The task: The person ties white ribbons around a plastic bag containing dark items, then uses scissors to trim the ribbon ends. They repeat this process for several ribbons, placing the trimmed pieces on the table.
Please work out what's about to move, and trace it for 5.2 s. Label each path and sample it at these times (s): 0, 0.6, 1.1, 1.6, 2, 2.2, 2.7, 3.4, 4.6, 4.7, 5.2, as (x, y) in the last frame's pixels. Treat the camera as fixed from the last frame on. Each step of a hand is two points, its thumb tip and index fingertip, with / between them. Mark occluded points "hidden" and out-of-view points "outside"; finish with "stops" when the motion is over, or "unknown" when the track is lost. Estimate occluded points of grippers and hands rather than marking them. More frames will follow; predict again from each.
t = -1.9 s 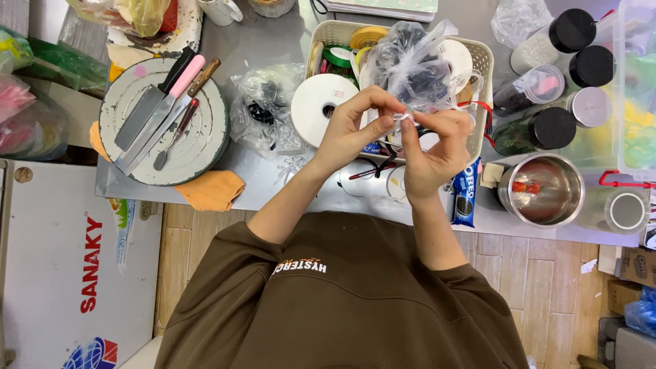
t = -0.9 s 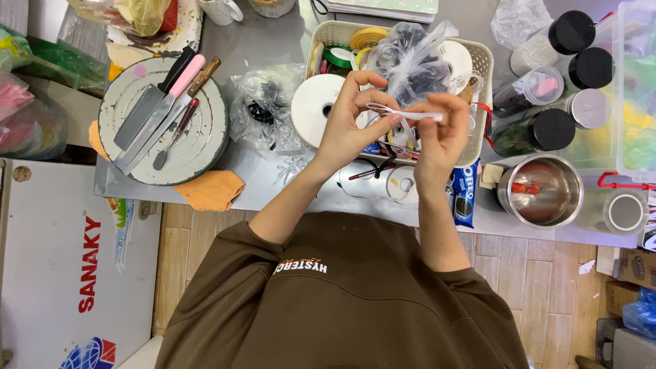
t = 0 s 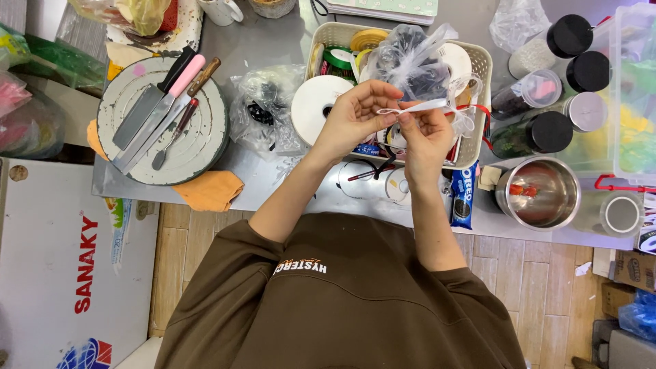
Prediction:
white ribbon tied into a bow: (410, 109) (420, 111) (414, 119) (408, 123) (409, 132) (408, 133) (413, 136) (410, 128) (410, 133) stops
left hand: (394, 118)/(397, 96) (397, 114)/(400, 99) (402, 111)/(400, 102) (396, 116)/(397, 106) (399, 123)/(399, 113) (401, 125)/(395, 116) (391, 125)/(390, 119) (391, 122)/(388, 117) (393, 135)/(400, 112) (393, 136)/(403, 123) (392, 126)/(393, 118)
right hand: (403, 114)/(407, 109) (419, 116)/(425, 119) (410, 124)/(417, 126) (420, 119)/(419, 112) (422, 121)/(414, 117) (422, 120)/(411, 120) (435, 131)/(457, 144) (423, 121)/(448, 125) (425, 120)/(441, 126) (421, 126)/(437, 130) (415, 126)/(430, 130)

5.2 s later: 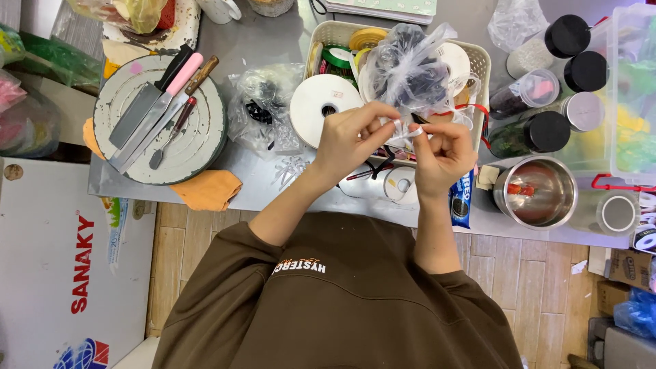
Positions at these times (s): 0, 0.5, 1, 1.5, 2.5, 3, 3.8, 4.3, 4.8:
left hand: (392, 126)/(392, 117) (392, 123)/(378, 124) (394, 124)/(372, 120) (386, 122)/(370, 112) (387, 119)/(375, 111) (391, 122)/(378, 112) (394, 127)/(403, 115) (391, 122)/(393, 109) (395, 122)/(389, 110)
right hand: (414, 125)/(430, 129) (425, 134)/(442, 151) (428, 129)/(454, 145) (420, 128)/(444, 140) (421, 128)/(442, 138) (430, 126)/(453, 138) (425, 128)/(459, 136) (419, 129)/(445, 141) (421, 137)/(448, 128)

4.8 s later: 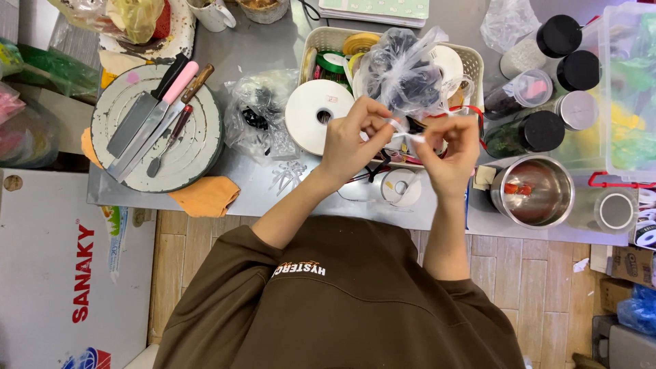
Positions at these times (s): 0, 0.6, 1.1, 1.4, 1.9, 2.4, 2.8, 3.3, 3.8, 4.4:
white ribbon tied into a bow: (406, 134) (402, 129) (398, 132) (395, 129) (395, 132) (403, 133) (394, 137) (399, 130) (407, 129) (386, 108)
left hand: (389, 125)/(383, 113) (392, 133)/(391, 110) (385, 127)/(390, 119) (384, 128)/(385, 119) (380, 127)/(380, 118) (388, 129)/(388, 117) (393, 131)/(391, 116) (385, 138)/(390, 114) (395, 134)/(394, 112) (369, 137)/(379, 126)
right hand: (416, 140)/(442, 130) (409, 131)/(412, 127) (405, 136)/(405, 116) (406, 129)/(401, 119) (408, 130)/(420, 123) (416, 131)/(437, 122) (397, 148)/(398, 132) (409, 130)/(416, 121) (423, 124)/(430, 116) (469, 130)/(467, 120)

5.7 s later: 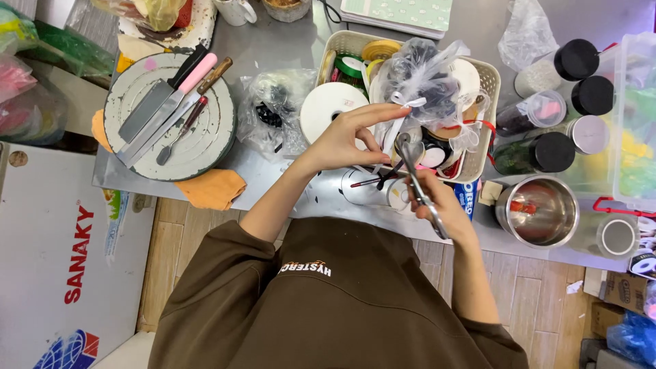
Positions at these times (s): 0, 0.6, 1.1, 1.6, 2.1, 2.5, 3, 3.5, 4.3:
white ribbon tied into a bow: (406, 106) (405, 107) (403, 101) (324, 131) (303, 176) (300, 170) (303, 173) hidden hidden
metal scissors: (416, 184) (399, 186) (404, 180) (440, 157) (418, 154) (432, 155) (457, 166) (471, 170) (471, 170)
length of white ribbon: hidden hidden hidden hidden hidden hidden (384, 150) (379, 165) (420, 132)
left hand: (382, 161)/(405, 114) (381, 166)/(406, 115) (380, 161)/(400, 108) (319, 154)/(325, 135) (304, 181)/(300, 175) (297, 175)/(289, 170) (382, 168)/(377, 157) (362, 169)/(355, 166) (337, 86)/(332, 57)
right hand: (420, 215)/(407, 182) (402, 215)/(391, 184) (391, 201)/(396, 183) (434, 177)/(433, 151) (415, 175)/(419, 155) (424, 170)/(433, 155) (463, 185)/(469, 161) (404, 168)/(419, 144) (436, 145)/(435, 144)

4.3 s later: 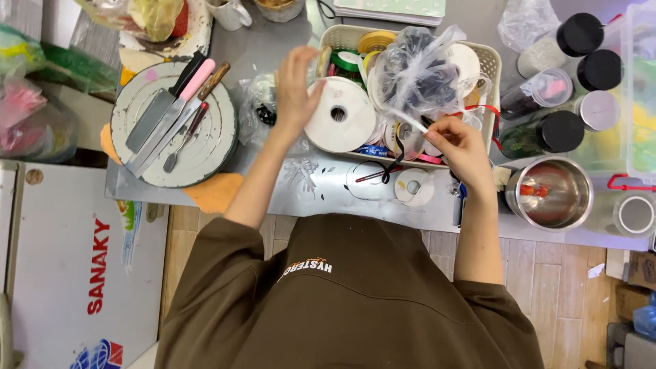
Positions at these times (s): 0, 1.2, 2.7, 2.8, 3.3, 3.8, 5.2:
length of white ribbon: (412, 122) (441, 131) (405, 124) (404, 122) (403, 123) (394, 128) (403, 122)
left hand: (324, 82)/(316, 53) (419, 134)/(425, 134) (399, 126)/(407, 119) (397, 127)/(408, 117) (391, 132)/(410, 119) (390, 121)/(387, 105) (401, 125)/(385, 100)
right hand: (429, 135)/(429, 133) (458, 140)/(456, 136) (407, 125)/(403, 119) (407, 126)/(402, 119) (398, 128)/(398, 120) (404, 132)/(405, 122) (429, 124)/(433, 128)

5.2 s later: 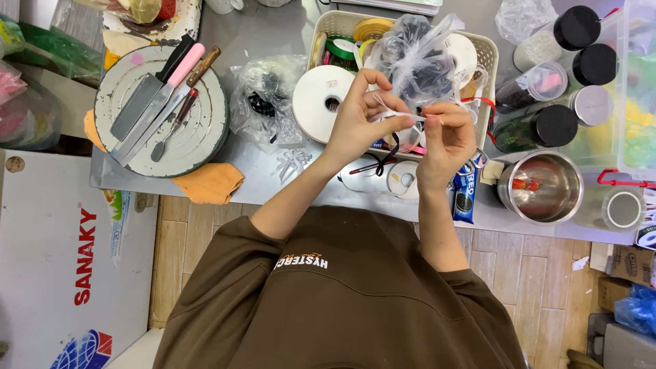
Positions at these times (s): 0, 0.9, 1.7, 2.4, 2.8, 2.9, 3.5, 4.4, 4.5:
length of white ribbon: (403, 114) (405, 112) (427, 114) (404, 118) (408, 120) (411, 118) (417, 125) (407, 125) (409, 121)
left hand: (401, 117)/(385, 90) (397, 117)/(396, 106) (402, 121)/(411, 95) (390, 98)/(388, 89) (392, 107)/(392, 97) (396, 111)/(398, 101) (393, 123)/(392, 115) (388, 126)/(381, 98) (389, 128)/(389, 104)
right hand: (430, 116)/(434, 120) (401, 120)/(405, 110) (428, 116)/(431, 113) (416, 128)/(406, 120) (411, 123)/(414, 115) (414, 120)/(419, 111) (438, 121)/(448, 118) (426, 113)/(434, 113) (423, 111)/(430, 110)

